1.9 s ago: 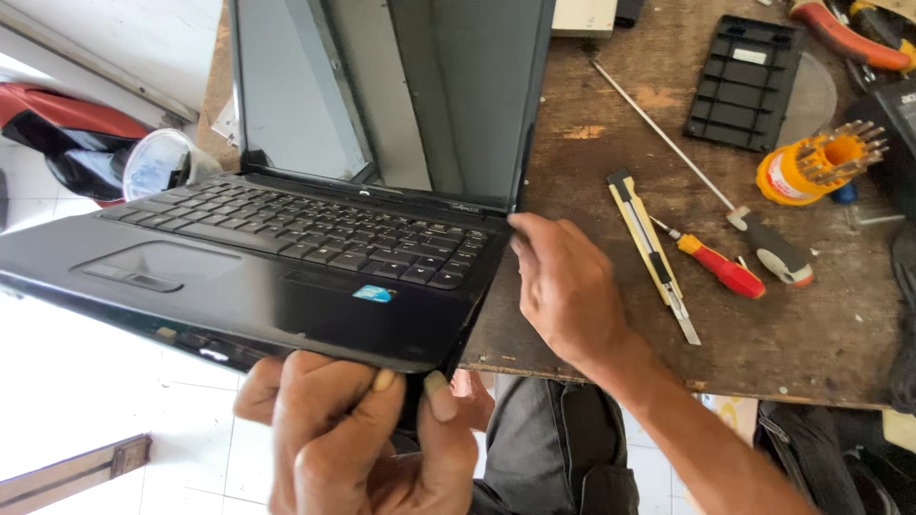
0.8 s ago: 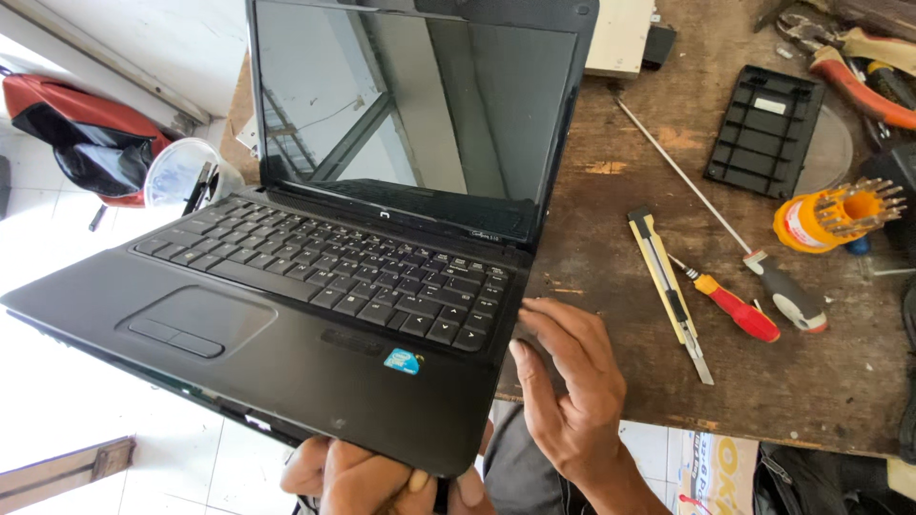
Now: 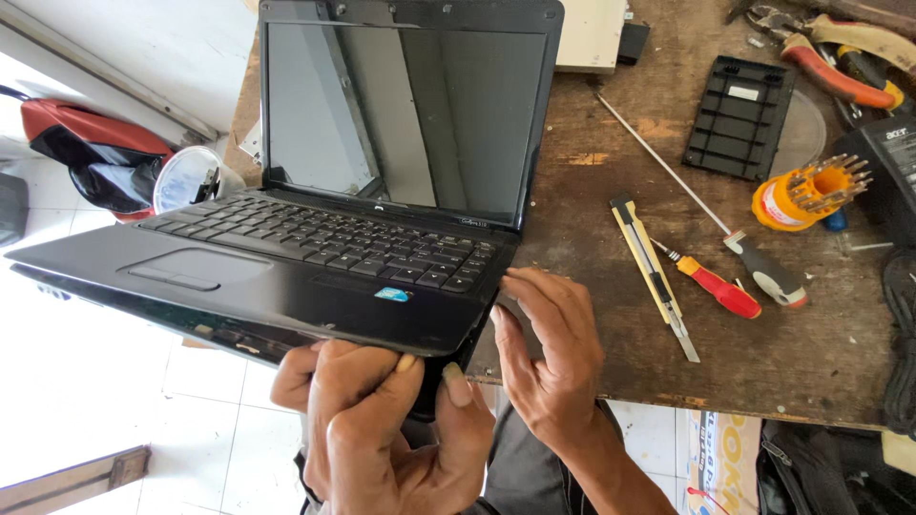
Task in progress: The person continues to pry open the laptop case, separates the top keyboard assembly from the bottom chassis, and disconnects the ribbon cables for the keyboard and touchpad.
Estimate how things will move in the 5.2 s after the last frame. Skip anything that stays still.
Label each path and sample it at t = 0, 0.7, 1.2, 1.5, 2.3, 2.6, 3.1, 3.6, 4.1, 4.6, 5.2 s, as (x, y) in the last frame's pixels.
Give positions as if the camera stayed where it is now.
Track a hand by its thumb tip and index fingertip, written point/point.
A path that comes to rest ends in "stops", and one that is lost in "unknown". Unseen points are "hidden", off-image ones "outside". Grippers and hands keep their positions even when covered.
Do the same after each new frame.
black laptop: (351, 222) (353, 224) (317, 250) (297, 261) (309, 260) (303, 262) (292, 262) (299, 268) stops
left hand: (449, 372)/(420, 379) (448, 379)/(414, 370) (426, 417)/(395, 367) (399, 455)/(383, 397) (130, 454)/(26, 466) (28, 301)/(41, 277) (33, 302)/(23, 260) (34, 304)/(45, 277) (32, 292)/(47, 266) (42, 301)/(55, 277) (43, 303)/(58, 281)
right hand: (500, 313)/(504, 289) (514, 327)/(501, 292) (502, 354)/(508, 299) (506, 349)/(501, 317) (442, 391)/(442, 365) (454, 384)/(466, 341) (470, 397)/(482, 348) (479, 375)/(501, 342) (489, 371)/(508, 339) (481, 377)/(491, 339) (488, 375)/(502, 343)

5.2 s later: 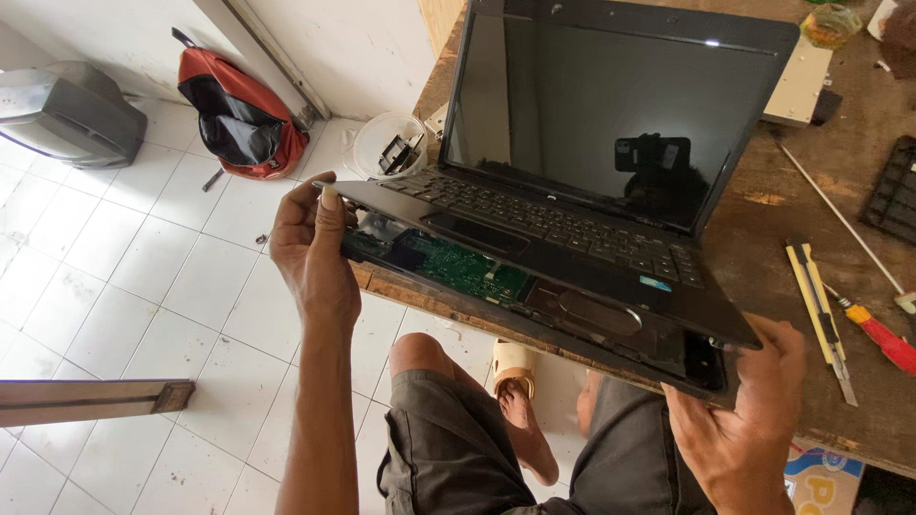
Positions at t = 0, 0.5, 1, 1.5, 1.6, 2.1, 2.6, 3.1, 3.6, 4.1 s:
black laptop: (548, 217) (554, 219) (550, 218) (531, 216) (528, 213) (542, 198) (540, 211) (540, 214) (544, 217) (552, 213)
left hand: (332, 196)/(330, 184) (332, 191)/(335, 181) (338, 214)/(335, 202) (341, 216)/(338, 203) (339, 217)/(335, 201) (343, 177)/(342, 162) (345, 215)/(337, 200) (343, 217)/(339, 206) (346, 231)/(345, 217) (350, 214)/(348, 210)
right hand: (672, 360)/(704, 330) (673, 360)/(712, 327) (679, 344)/(735, 324) (695, 335)/(739, 309) (697, 335)/(743, 305) (723, 283)/(776, 259) (695, 327)/(752, 293) (690, 328)/(748, 290) (694, 345)/(754, 310) (701, 339)/(771, 304)

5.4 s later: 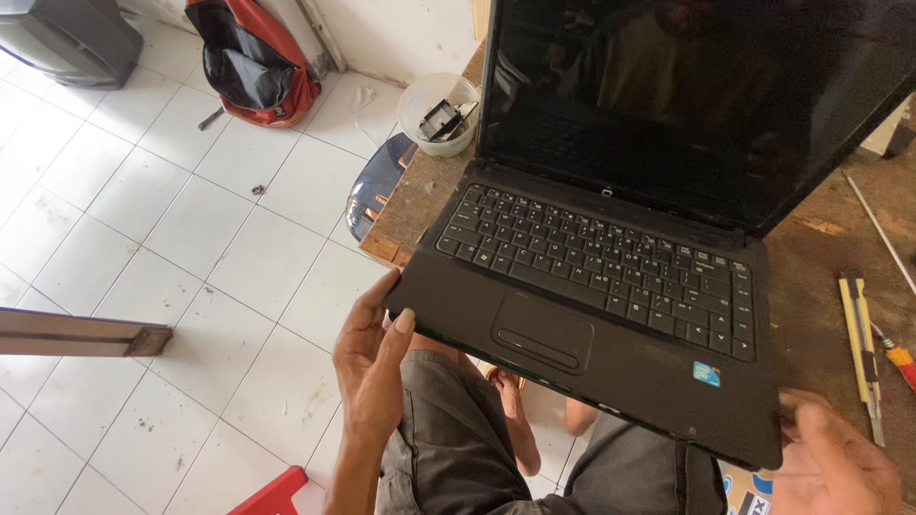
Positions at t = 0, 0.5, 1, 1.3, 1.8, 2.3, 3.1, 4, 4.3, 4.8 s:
left hand: (406, 320)/(399, 279) (417, 296)/(418, 284) (424, 302)/(422, 288) (429, 306)/(423, 291) (433, 298)/(424, 290) stops
right hand: (794, 420)/(782, 402) (783, 389)/(779, 392) (755, 397)/(757, 395) (748, 401)/(758, 391) (766, 292)/(758, 283) (744, 233)/(764, 257) (740, 236)/(758, 251) (749, 277)/(755, 287) (742, 291)/(750, 298) (746, 283)/(753, 287)

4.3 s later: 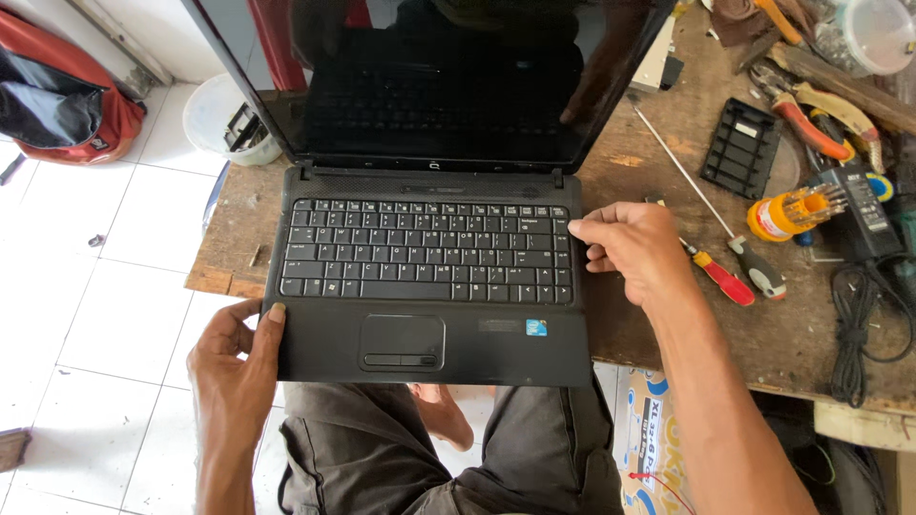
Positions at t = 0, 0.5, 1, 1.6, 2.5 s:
black laptop: (432, 197) (432, 198) (431, 188) (432, 194) (324, 230)
left hand: (276, 315)/(273, 316) (281, 318)/(277, 316) (284, 316)/(282, 313) (287, 331)/(295, 318) (255, 388)/(316, 336)
right hand: (574, 234)/(581, 238) (578, 225)/(584, 227) (575, 224)/(590, 212) (581, 228)/(594, 207) (363, 353)/(341, 334)

